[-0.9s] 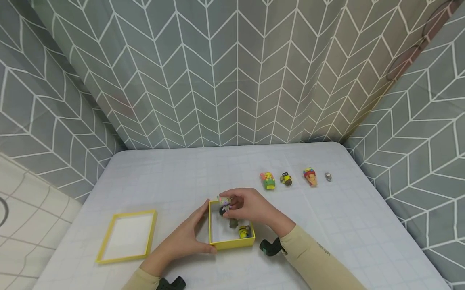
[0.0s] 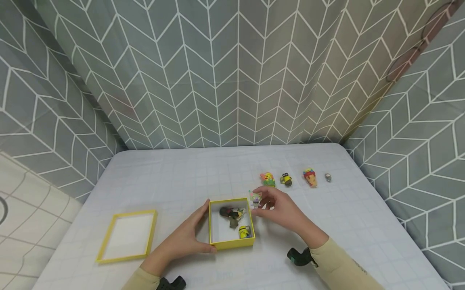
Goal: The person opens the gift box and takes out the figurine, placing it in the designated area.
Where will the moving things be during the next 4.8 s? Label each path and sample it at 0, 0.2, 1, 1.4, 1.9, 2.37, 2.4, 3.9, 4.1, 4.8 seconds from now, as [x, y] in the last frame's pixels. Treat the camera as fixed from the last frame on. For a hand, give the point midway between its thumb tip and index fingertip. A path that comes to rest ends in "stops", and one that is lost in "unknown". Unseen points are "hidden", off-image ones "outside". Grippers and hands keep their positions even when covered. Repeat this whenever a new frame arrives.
small cream and gray big-eared figurine: [255, 200] [263, 199] [276, 206] [277, 209] stops
right hand: [250, 204] [260, 203] [274, 210] [274, 211] [275, 215] [275, 215] [275, 215] [240, 208] [231, 210] [220, 218]

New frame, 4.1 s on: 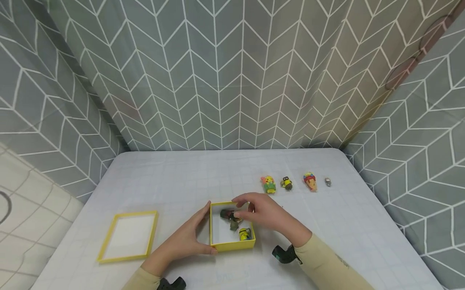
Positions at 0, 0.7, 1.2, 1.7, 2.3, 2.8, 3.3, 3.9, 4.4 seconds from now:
black-haired girl figurine in dark robe: [229, 214] [229, 214] [224, 215] [222, 214] [217, 218] [220, 223] [220, 225] [225, 212] [242, 202]
right hand: [232, 211] [221, 219] [222, 220] [220, 217] [214, 220] [218, 231] [218, 235] [221, 216] [238, 206]

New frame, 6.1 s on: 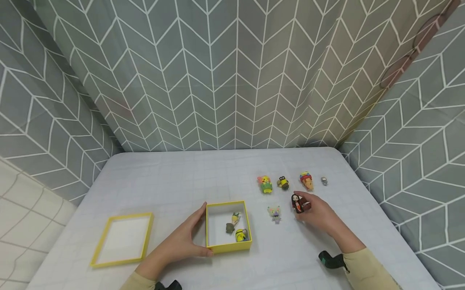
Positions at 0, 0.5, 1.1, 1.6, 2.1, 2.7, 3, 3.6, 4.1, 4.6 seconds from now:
right hand: [295, 207] [294, 208] [294, 207] [295, 195] [273, 198] [248, 206] [236, 212] [226, 222] [227, 233] [227, 227]

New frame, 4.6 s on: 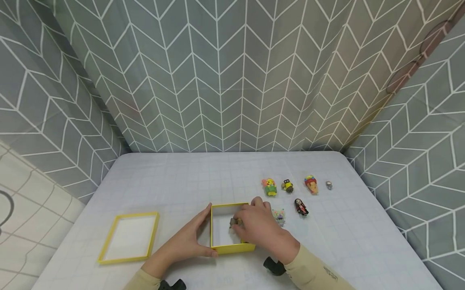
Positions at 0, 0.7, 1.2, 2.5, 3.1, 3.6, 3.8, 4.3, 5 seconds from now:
slim gray-headed figurine: [235, 222] [220, 229] [221, 227] [220, 225] [226, 214] [242, 205] [252, 203] [289, 197] [318, 199]
right hand: [231, 227] [220, 231] [221, 228] [219, 229] [222, 217] [238, 208] [250, 206] [287, 200] [317, 202]

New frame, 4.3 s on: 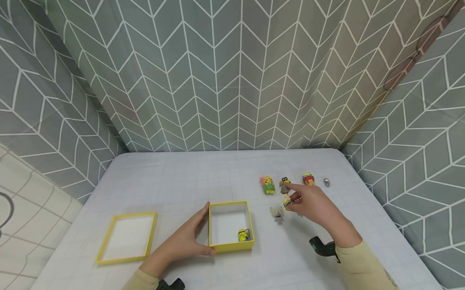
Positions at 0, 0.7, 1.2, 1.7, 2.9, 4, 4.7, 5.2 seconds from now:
slim gray-headed figurine: [286, 196] [316, 197] [324, 202] [322, 206] stops
right hand: [285, 198] [315, 200] [323, 205] [322, 208] [327, 195] [240, 231] [234, 235] [236, 237]

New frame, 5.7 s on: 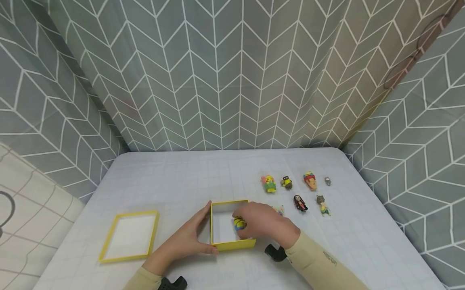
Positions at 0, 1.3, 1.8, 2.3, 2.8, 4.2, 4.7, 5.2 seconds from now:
yellow minion figurine in blue overalls: [240, 225] [244, 203] [257, 202] [286, 200] [316, 196] [342, 200] stops
right hand: [236, 230] [238, 207] [251, 204] [281, 202] [314, 197] [342, 203] [342, 202] [346, 204]

